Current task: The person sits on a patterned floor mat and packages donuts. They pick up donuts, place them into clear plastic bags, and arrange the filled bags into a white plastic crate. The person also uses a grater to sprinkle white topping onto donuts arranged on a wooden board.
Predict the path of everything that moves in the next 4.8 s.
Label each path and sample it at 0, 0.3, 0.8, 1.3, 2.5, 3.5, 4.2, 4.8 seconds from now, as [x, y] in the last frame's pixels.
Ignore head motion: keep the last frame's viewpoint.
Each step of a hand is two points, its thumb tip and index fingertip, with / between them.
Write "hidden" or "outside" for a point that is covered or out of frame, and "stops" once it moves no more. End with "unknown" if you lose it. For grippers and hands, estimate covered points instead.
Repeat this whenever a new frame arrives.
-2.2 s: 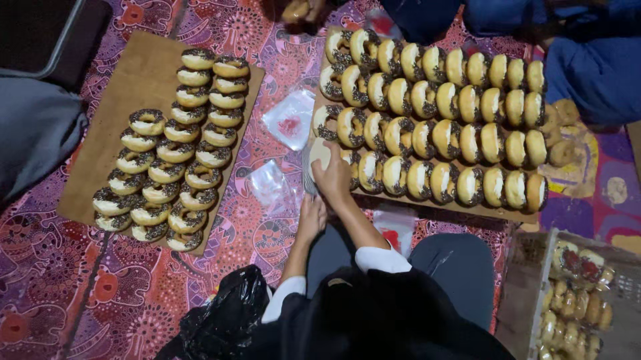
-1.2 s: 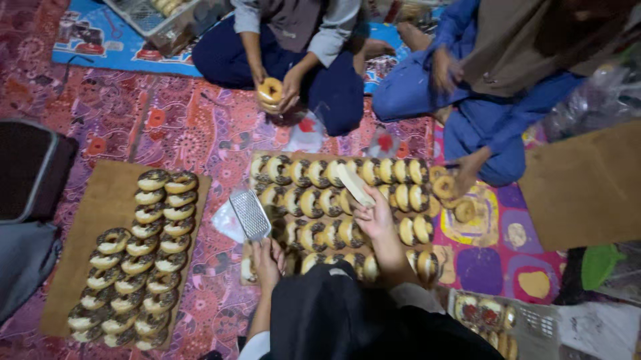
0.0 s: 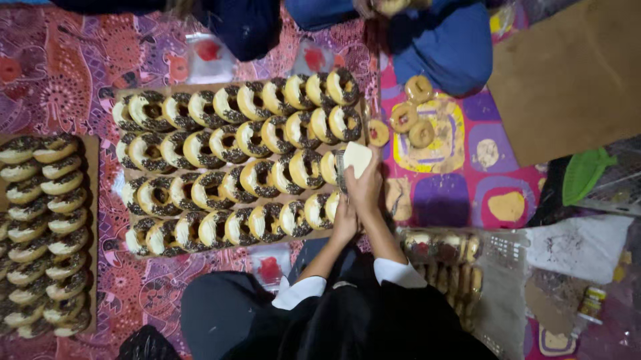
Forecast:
pale cheese block: [357, 159] [365, 162] [338, 160] [306, 169] [242, 186] [192, 189] [155, 182] [136, 184]
metal hand grater: [342, 172] [352, 211] [330, 198] [304, 201] [240, 194] [194, 182] [183, 213] [133, 231]
left hand: [352, 199]/[356, 199] [355, 234]/[358, 230] [337, 226]/[340, 226] [314, 231]/[315, 236] [253, 223]/[257, 229] [210, 214]/[215, 218] [192, 242]/[194, 240] [138, 258]/[145, 261]
right hand: [351, 169]/[372, 148] [358, 169]/[384, 148] [334, 167]/[352, 142] [302, 175]/[321, 150] [240, 195]/[252, 167] [192, 197]/[202, 170] [153, 188]/[163, 159] [133, 183]/[145, 152]

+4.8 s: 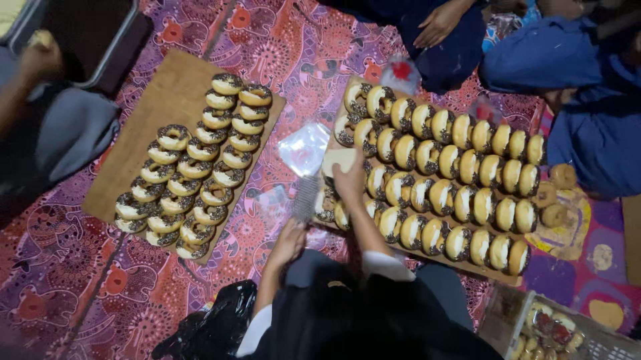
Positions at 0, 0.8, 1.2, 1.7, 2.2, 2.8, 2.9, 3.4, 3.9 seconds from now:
pale cheese block: [339, 162] [517, 203] [533, 182] [527, 177] [499, 175] [487, 172] [471, 167] [440, 166] [417, 157]
metal hand grater: [304, 198] [447, 203] [503, 189] [491, 184] [469, 196] [445, 206] [437, 175] [414, 178] [398, 185]
left hand: [301, 223]/[303, 228] [441, 234]/[440, 232] [502, 213]/[503, 215] [493, 209]/[495, 203] [472, 222]/[472, 226] [442, 223]/[443, 223] [438, 208]/[438, 209] [419, 203]/[421, 209] [402, 210]/[403, 212]
right hand: [336, 161]/[361, 140] [528, 210]/[524, 205] [529, 187]/[555, 173] [523, 180]/[546, 164] [494, 178]/[519, 162] [482, 170]/[502, 151] [467, 173]/[487, 155] [436, 166]/[458, 145] [415, 158]/[433, 139]

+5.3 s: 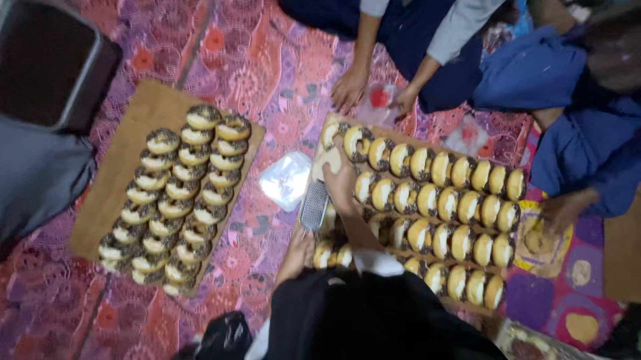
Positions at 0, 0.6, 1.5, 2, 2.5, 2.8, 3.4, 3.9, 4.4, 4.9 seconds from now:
pale cheese block: [327, 163] [357, 141] [374, 160] [397, 168] [424, 169] [417, 157] [431, 167] [452, 171] [471, 182] [491, 187]
metal hand grater: [314, 205] [311, 191] [358, 160] [375, 172] [392, 182] [405, 193] [417, 179] [434, 173] [453, 176] [469, 184]
left hand: [313, 230]/[311, 215] [309, 216]/[315, 214] [357, 187]/[355, 191] [371, 198]/[370, 202] [384, 208]/[386, 213] [394, 219]/[395, 219] [410, 206]/[412, 208] [426, 199]/[426, 202] [437, 205]/[440, 205] [450, 210]/[449, 215]
right hand: [327, 160]/[341, 138] [355, 138]/[368, 124] [372, 158]/[382, 145] [392, 167]/[403, 156] [417, 169]/[427, 159] [412, 156]/[422, 148] [416, 173]/[427, 161] [441, 174]/[453, 162] [459, 182]/[472, 172] [478, 186]/[492, 176]

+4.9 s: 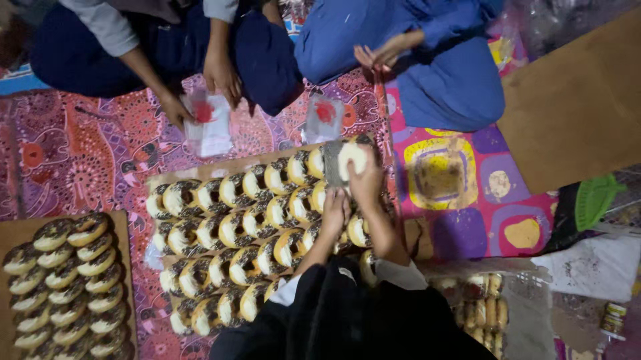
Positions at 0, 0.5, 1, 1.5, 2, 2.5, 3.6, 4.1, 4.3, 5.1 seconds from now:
pale cheese block: [352, 160] [372, 151] [382, 182] outside outside outside stops
metal hand grater: [335, 164] [348, 169] [340, 226] [221, 353] outside outside stops
donut with chocolate sprinkles and cream: [386, 259] [386, 259] [386, 259] [386, 259] [386, 259] [386, 259] [386, 259] [395, 227] [387, 283] outside
clear plastic bag with red logo: hidden hidden hidden hidden hidden hidden [286, 301] [266, 311] [261, 310] [301, 303]
stack of clear plastic bags with red logo: hidden hidden hidden [287, 285] [287, 285] [289, 303] [296, 305] stops
left hand: [341, 191]/[342, 196] [352, 196]/[355, 200] [344, 251]/[345, 256] [247, 356]/[257, 348] outside [267, 328]/[266, 314] [266, 278]/[282, 277] [254, 301]/[268, 293] [250, 300]/[262, 295] [284, 299]/[302, 289]
right hand: [350, 159]/[359, 144] [369, 153]/[378, 139] [377, 180]/[386, 165] outside/[307, 337] [326, 355]/[328, 335] [302, 304]/[299, 292] [292, 353]/[286, 331] [388, 217]/[441, 228] [382, 290]/[428, 261] outside

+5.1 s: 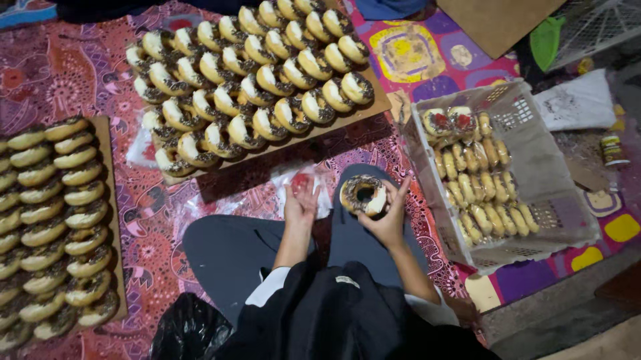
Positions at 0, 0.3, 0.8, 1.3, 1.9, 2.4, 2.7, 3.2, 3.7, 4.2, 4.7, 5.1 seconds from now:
donut with chocolate sprinkles and cream: [363, 196] [321, 199] [285, 186] [281, 230] [283, 273] [187, 251] [201, 258] [340, 193] [339, 187] stops
donut with chocolate sprinkles and cream: [357, 88] [357, 88] [357, 88] [357, 88] [357, 88] [357, 88] [357, 88] [357, 88] [357, 88] [357, 88] [356, 112] [368, 122]
clear plastic bag with red logo: [301, 186] [298, 192] [276, 181] [275, 222] [281, 272] [185, 252] [200, 260] [340, 193] [339, 187] stops
clear plastic bag with red logo: hidden hidden hidden hidden hidden hidden hidden hidden [302, 215] [289, 228] [278, 205] [285, 190]
left hand: [284, 185]/[300, 178] [305, 187]/[303, 179] [286, 178]/[290, 171] [276, 201]/[286, 196] [294, 259]/[303, 249] [195, 269]/[197, 270] [208, 282]/[209, 285] [291, 226]/[275, 208] [302, 238]/[287, 207] [291, 224]/[271, 218] [260, 205]/[274, 197] [267, 193]/[284, 183]
right hand: [358, 212]/[410, 177] [323, 219]/[366, 168] [297, 204]/[336, 156] [300, 198]/[290, 185] [318, 266]/[308, 249] [225, 237]/[224, 236] [240, 248]/[243, 249] [342, 190]/[349, 184] [298, 217]/[297, 210] [294, 236]/[294, 221] [347, 121]/[390, 103] [353, 142]/[400, 122]

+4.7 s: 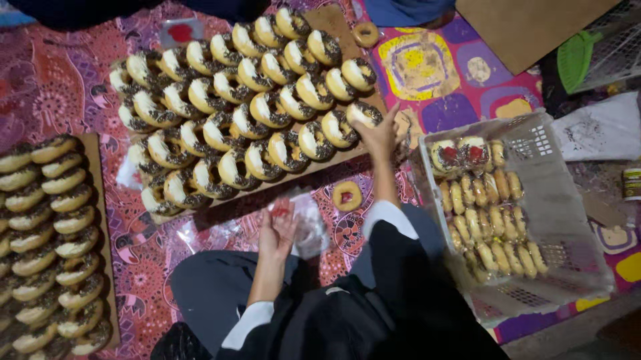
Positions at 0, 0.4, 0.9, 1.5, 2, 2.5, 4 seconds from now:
donut with chocolate sprinkles and cream: [365, 117] [379, 128] [363, 220] [286, 220] [292, 273] [265, 306] [340, 197]
clear plastic bag with red logo: [280, 212] [287, 199] [307, 193] [286, 201] [297, 246] [282, 280] [343, 196]
left hand: [262, 212]/[276, 204] [268, 203]/[286, 191] [286, 195]/[302, 181] [287, 204]/[296, 197] [268, 237]/[281, 231] [277, 281]/[285, 272] [281, 251]/[271, 237]
right hand: [355, 125]/[402, 106] [361, 147]/[412, 128] [348, 233]/[409, 188] [295, 241]/[333, 185] [301, 239]/[291, 224] [340, 225]/[345, 212] [341, 201]/[348, 193]

